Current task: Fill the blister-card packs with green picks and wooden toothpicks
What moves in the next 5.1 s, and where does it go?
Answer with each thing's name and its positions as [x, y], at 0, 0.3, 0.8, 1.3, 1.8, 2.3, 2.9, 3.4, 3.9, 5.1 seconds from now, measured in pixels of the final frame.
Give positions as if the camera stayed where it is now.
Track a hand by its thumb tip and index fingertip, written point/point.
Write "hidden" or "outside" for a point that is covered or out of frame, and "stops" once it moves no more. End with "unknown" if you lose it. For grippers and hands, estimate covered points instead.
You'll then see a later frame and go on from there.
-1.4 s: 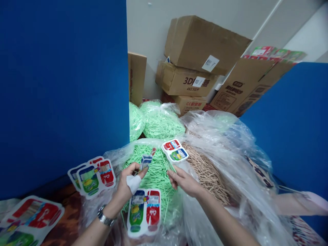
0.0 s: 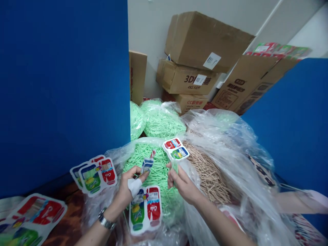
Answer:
red and green soda-print pack: [149, 163] [157, 167] [155, 172] [150, 165] [149, 167] [149, 178] [152, 174] [146, 177] [102, 177] [104, 173]
red and green soda-print pack: [146, 210] [146, 210] [146, 210] [146, 210] [146, 210] [146, 210] [146, 210] [146, 210] [146, 210] [160, 196]
bunch of green picks: [175, 167] [189, 151] [171, 157] hidden hidden hidden hidden hidden hidden hidden
left hand: [147, 173]/[140, 179] [155, 178]/[148, 184] [153, 178]/[151, 183] [148, 176]/[144, 179] [145, 178]/[142, 181] [150, 182]/[147, 185] [140, 176]/[138, 180] [145, 181]/[144, 174] [99, 182]/[99, 178] [165, 202]/[161, 195]
right hand: [171, 171]/[167, 171] [185, 151]/[179, 151] [163, 160]/[158, 160] [154, 200]/[152, 200] [155, 202]/[150, 193] [161, 172]/[155, 164] [160, 166]/[160, 166] [157, 165]/[156, 165] [149, 186]/[146, 182] [168, 179]/[167, 185]

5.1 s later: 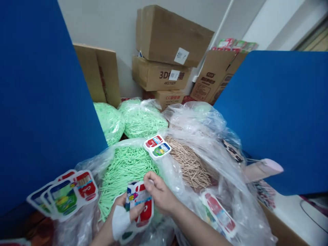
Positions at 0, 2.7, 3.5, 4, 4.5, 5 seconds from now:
red and green soda-print pack: [139, 202] hidden [152, 204] [153, 204] [152, 203] [178, 183]
bunch of wooden toothpicks: hidden hidden hidden hidden [198, 169] [229, 158]
right hand: [144, 182]/[145, 188] [197, 159]/[197, 164] [195, 180]/[195, 182] [196, 180]/[194, 181] [196, 171]/[193, 174] [225, 156]/[219, 155]

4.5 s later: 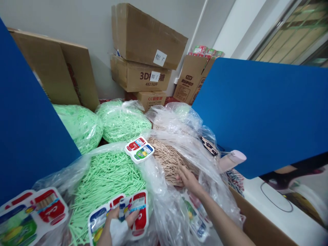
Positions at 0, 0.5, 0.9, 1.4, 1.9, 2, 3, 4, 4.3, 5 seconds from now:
red and green soda-print pack: [133, 212] [159, 185] [156, 187] [156, 183] [156, 182] [156, 182] [152, 184] [127, 223] [135, 229] [130, 220]
bunch of wooden toothpicks: [180, 168] [200, 155] [189, 157] [186, 163] [181, 163] [179, 165] [156, 179] hidden hidden hidden
left hand: [138, 209]/[135, 211] [162, 188]/[158, 190] [160, 185]/[157, 191] [159, 189]/[156, 188] [156, 188]/[151, 194] [156, 187]/[152, 193] [156, 187]/[152, 179] [125, 244]/outside outside outside
right hand: [177, 170]/[176, 173] [196, 154]/[191, 153] [185, 157]/[181, 157] [183, 161]/[178, 161] [174, 165]/[169, 167] [172, 167]/[166, 170] [164, 174]/[160, 163] [133, 181]/[129, 179] [135, 177]/[133, 175] [118, 176]/[116, 176]

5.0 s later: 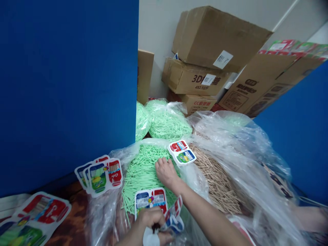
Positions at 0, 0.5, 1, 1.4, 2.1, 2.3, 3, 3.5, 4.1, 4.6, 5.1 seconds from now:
red and green soda-print pack: [174, 215] [171, 208] [171, 202] [170, 197] [165, 176] [164, 175] [165, 177] [168, 172] [168, 178] [154, 178] [155, 193]
bunch of green picks: hidden hidden [172, 163] [177, 159] [188, 156] [188, 162] [184, 168] [179, 171] hidden hidden hidden
left hand: [171, 239]/[161, 235] [169, 228]/[158, 226] [168, 218]/[156, 219] [165, 211]/[156, 215] [165, 187]/[158, 194] [165, 187]/[160, 195] [168, 185]/[163, 193] [166, 184]/[165, 191] [168, 185]/[165, 190] [152, 189]/[151, 190] [151, 206]/[150, 207]
right hand: [161, 168]/[158, 168] [166, 168]/[163, 167] [171, 159]/[168, 156] [177, 152]/[174, 152] [183, 161]/[177, 157] [183, 165]/[177, 162] [183, 169]/[174, 167] [177, 172]/[172, 160] [175, 181]/[168, 164] [167, 182]/[166, 179] [175, 182]/[168, 174]

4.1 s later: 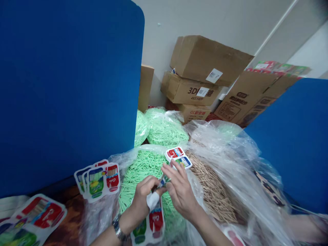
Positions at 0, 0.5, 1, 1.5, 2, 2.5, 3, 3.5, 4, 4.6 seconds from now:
red and green soda-print pack: [163, 181] [153, 181] [151, 202] [154, 233] [150, 245] outside outside [142, 221] [143, 216] [138, 210]
single green pick: hidden hidden hidden [172, 201] [174, 176] hidden hidden hidden hidden hidden
single green pick: hidden hidden hidden hidden hidden hidden hidden [163, 190] [150, 194] hidden
left hand: [164, 187]/[160, 192] [148, 191]/[147, 192] [147, 207]/[146, 209] [153, 221]/[149, 226] [148, 236]/[144, 243] outside [110, 221]/[112, 217] [138, 211]/[131, 220] [140, 209]/[137, 213] [138, 207]/[138, 196]
right hand: [170, 182]/[164, 167] [163, 187]/[163, 184] [171, 187]/[164, 179] [168, 207]/[174, 185] [171, 183]/[170, 166] [138, 198]/[134, 198] [134, 192]/[130, 191] [165, 192]/[170, 170] [151, 195]/[149, 185] [151, 192]/[148, 192]

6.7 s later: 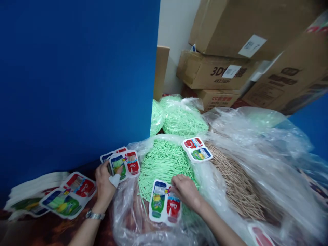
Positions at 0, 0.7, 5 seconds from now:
red and green soda-print pack: [166, 203] [178, 203] hidden
left hand: [121, 167]/[110, 159] [181, 211]/[178, 183] unknown
right hand: [173, 187]/[174, 187] [184, 190]/[183, 192] [263, 203]/[256, 201]

